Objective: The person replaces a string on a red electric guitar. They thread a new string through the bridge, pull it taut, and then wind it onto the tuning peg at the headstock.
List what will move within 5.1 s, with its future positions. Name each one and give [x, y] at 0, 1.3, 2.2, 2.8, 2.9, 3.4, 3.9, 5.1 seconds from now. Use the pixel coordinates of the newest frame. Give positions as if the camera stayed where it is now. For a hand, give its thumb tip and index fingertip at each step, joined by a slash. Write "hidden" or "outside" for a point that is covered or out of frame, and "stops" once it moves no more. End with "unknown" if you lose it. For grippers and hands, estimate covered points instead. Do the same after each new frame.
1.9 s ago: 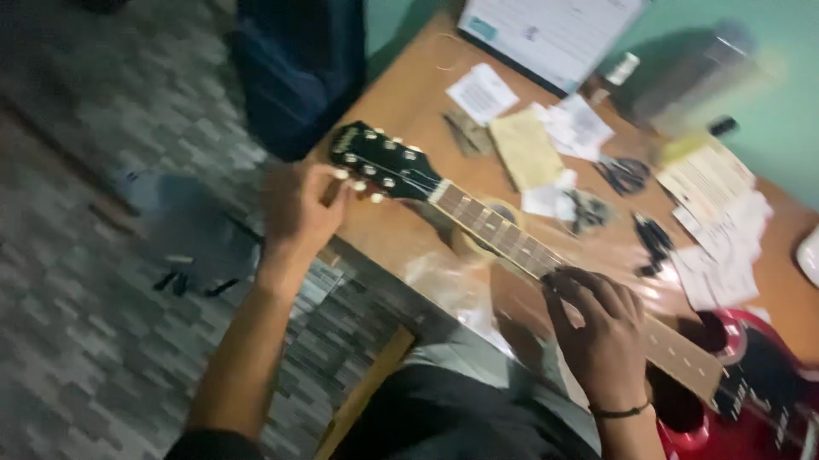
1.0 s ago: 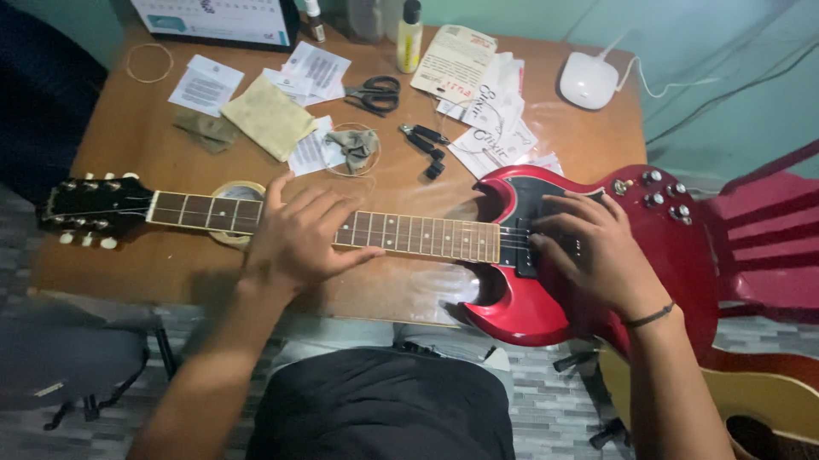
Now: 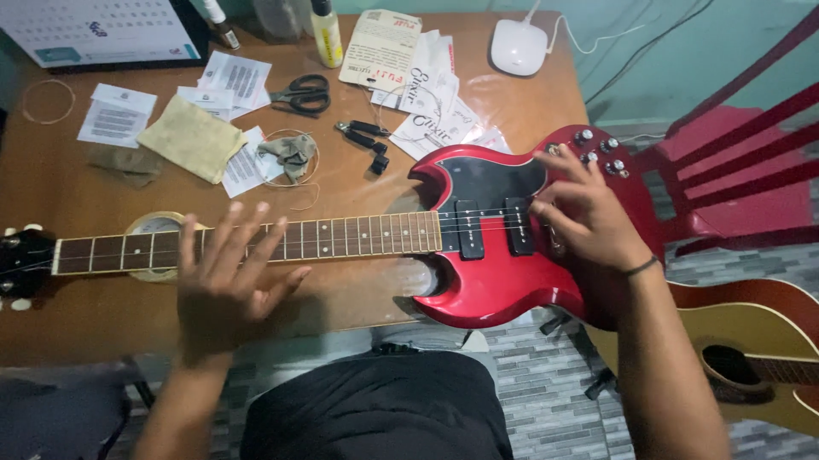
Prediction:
coiled bronze guitar string: [288, 158] [288, 158] [288, 158] [288, 158] [288, 158] [288, 158] [288, 158] [276, 146]
left hand: [306, 275]/[285, 223] [300, 291]/[272, 245] [300, 290]/[255, 240] [294, 291]/[249, 240] [288, 288]/[245, 252] [164, 337]/[153, 330] [106, 318]/[94, 310] [222, 276]/[175, 231]
right hand: [534, 211]/[534, 211] [483, 238]/[486, 214] [492, 224]/[487, 199] [493, 203]/[491, 187] [492, 219]/[500, 203] [322, 247]/[330, 244] [290, 237]/[255, 214] [278, 160]/[282, 152]

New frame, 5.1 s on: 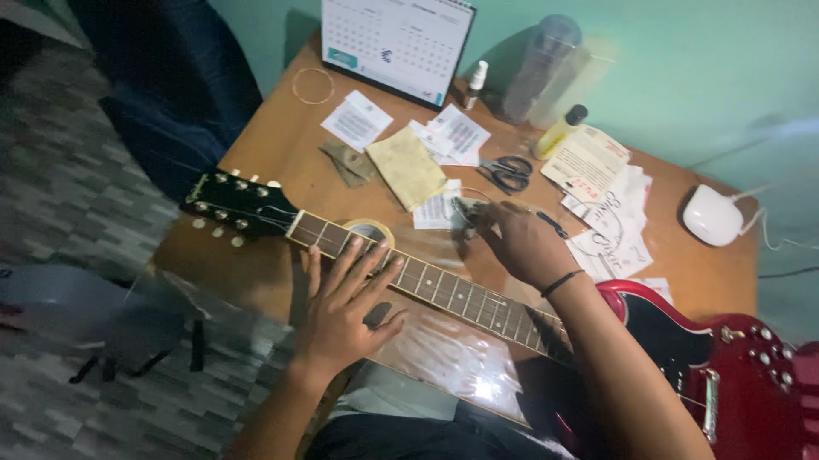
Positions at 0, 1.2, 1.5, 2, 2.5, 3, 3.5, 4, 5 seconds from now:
coiled bronze guitar string: [471, 208] [479, 234] [511, 406] [473, 436] [468, 390] [570, 334] [542, 306] [549, 303] [511, 302]
coiled silvery guitar string: [594, 227] [598, 219] [591, 236] [634, 220] [629, 275] [613, 291] [580, 299] [661, 320] [596, 294]
left hand: [411, 311]/[405, 260] [472, 204]/[482, 220] [565, 330]/[554, 293] [477, 442]/[500, 436] [498, 415]/[497, 402] [604, 302]/[609, 320] [599, 322]/[596, 321] [538, 275]/[573, 252] [512, 259]/[539, 247]
right hand: [482, 228]/[483, 220] [580, 226]/[586, 216] [573, 254]/[571, 246] [654, 216]/[651, 226] [686, 281]/[673, 298] [663, 289]/[656, 292] [585, 336]/[592, 310] [764, 303]/[742, 324] [654, 308]/[627, 281]

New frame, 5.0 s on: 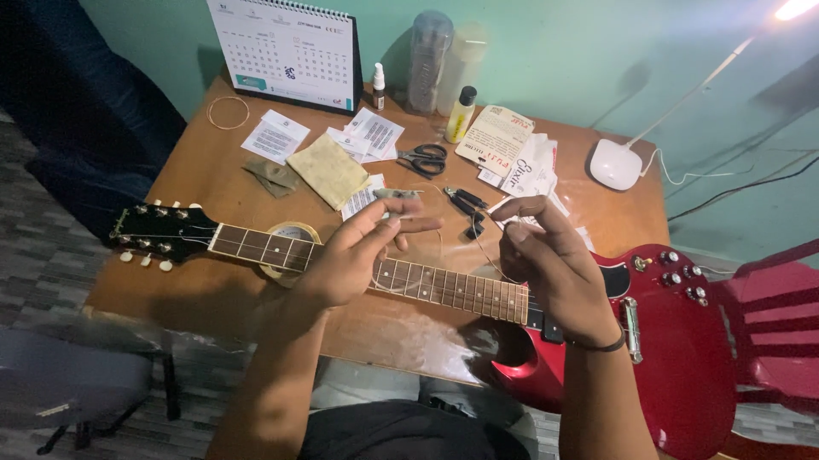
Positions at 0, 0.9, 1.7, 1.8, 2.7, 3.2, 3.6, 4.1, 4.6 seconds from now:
coiled bronze guitar string: [409, 258] [431, 270] [442, 221] [441, 224] [437, 240] stops
coiled silvery guitar string: [493, 240] [467, 263] [497, 250] [499, 252] [528, 309] [522, 380] [528, 427] [536, 433] [541, 434]
left hand: [397, 218]/[425, 205] [453, 261]/[468, 264] [460, 209]/[459, 206] [460, 211]/[462, 204] [526, 295]/[522, 298] [501, 313]/[497, 375] [510, 368]/[496, 415] outside [509, 400]/[500, 443]
right hand: [517, 233]/[496, 217] [461, 253]/[470, 251] [495, 241]/[488, 244] [491, 246]/[489, 238] [588, 301]/[574, 303] [566, 386]/[563, 381] [554, 441]/[568, 430] [569, 438]/[581, 434] outside

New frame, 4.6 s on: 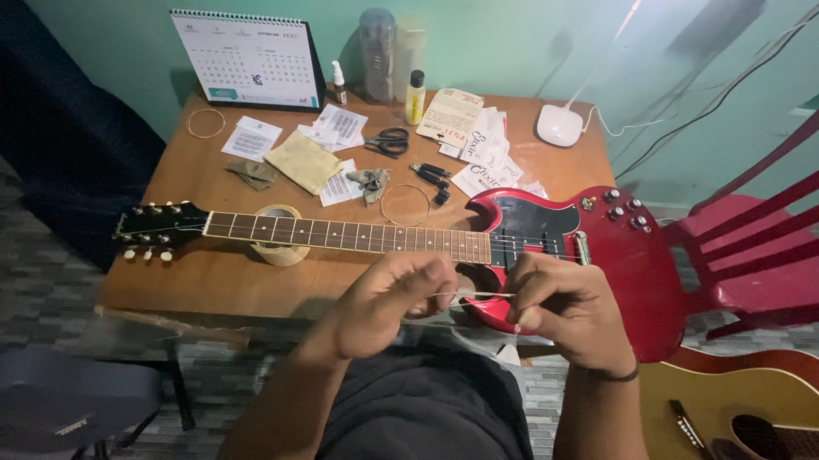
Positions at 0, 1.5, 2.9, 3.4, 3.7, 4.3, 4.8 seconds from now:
coiled silvery guitar string: [476, 295] [469, 269] [469, 271] [456, 267] [451, 264] [458, 264] [451, 305]
left hand: [440, 260]/[448, 308] [427, 239]/[422, 259] [433, 241]/[446, 251] [408, 229]/[406, 248] [396, 226]/[398, 244] [416, 234]/[404, 252] [439, 261]/[408, 225]
right hand: [510, 321]/[515, 321] [521, 258]/[523, 268] [482, 238]/[490, 225] [496, 275]/[494, 258] [484, 273]/[495, 258] [508, 257]/[488, 227] [482, 276]/[475, 282]

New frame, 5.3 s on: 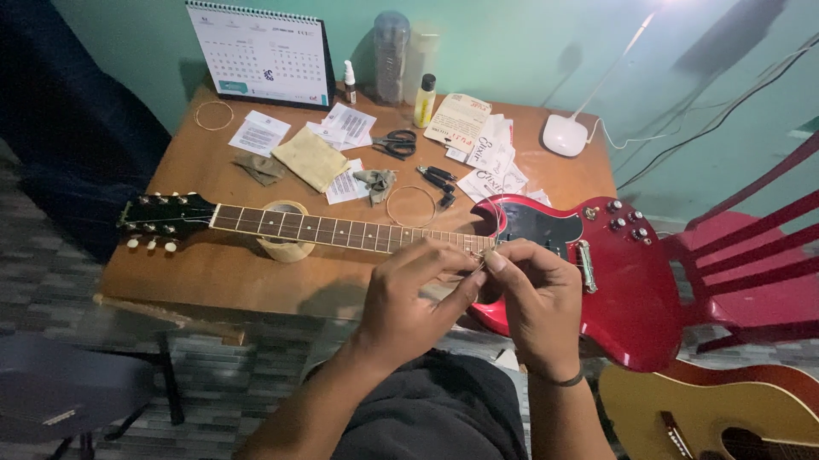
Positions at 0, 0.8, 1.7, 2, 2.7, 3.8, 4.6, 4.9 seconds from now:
coiled silvery guitar string: [471, 275] [462, 273] [464, 267] [452, 260] [443, 257] [455, 279] [453, 284] [454, 291]
left hand: [487, 276]/[483, 271] [475, 269]/[470, 275] [480, 285]/[467, 271] [468, 273]/[467, 228] [443, 265]/[464, 212] [447, 256]/[450, 232] [445, 265]/[435, 270] [441, 261]/[439, 268]
right hand: [492, 256]/[489, 264] [482, 267]/[481, 275] [507, 280]/[491, 290] [475, 277]/[481, 277] [487, 283]/[479, 293] [498, 252]/[489, 255] [481, 271]/[476, 267] [484, 267]/[483, 279]

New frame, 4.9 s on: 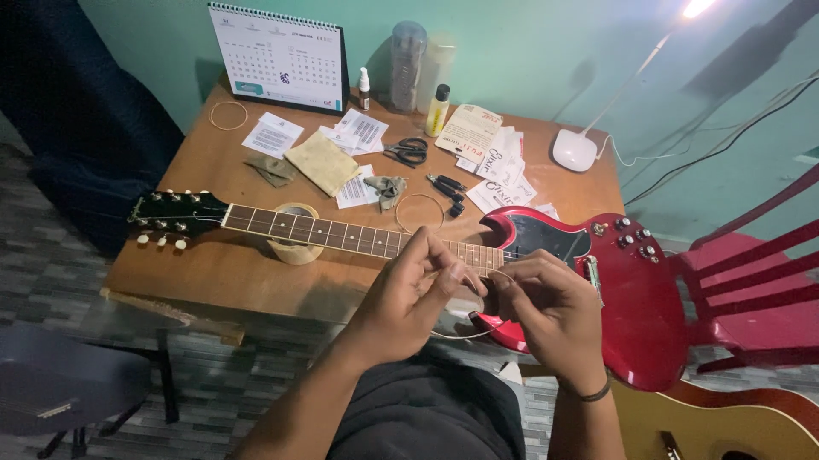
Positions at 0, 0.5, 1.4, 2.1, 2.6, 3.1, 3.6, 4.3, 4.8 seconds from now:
coiled silvery guitar string: [468, 300] [484, 305] [476, 311] [471, 314] [465, 322] [458, 300] [463, 286] [458, 281] [459, 302]
left hand: [459, 270]/[455, 277] [452, 273]/[450, 253] [421, 307]/[487, 325] [422, 258]/[432, 299] [460, 304]/[464, 347] [424, 262]/[438, 285] [418, 247]/[422, 268] [395, 242]/[419, 307] [458, 322]/[431, 332]
right hand: [498, 277]/[496, 289] [513, 272]/[516, 266] [502, 273]/[508, 273] [527, 279]/[541, 278] [490, 281]/[501, 283] [500, 267]/[515, 256] [532, 264]/[549, 236] [506, 286]/[506, 290] [506, 294]/[513, 304]

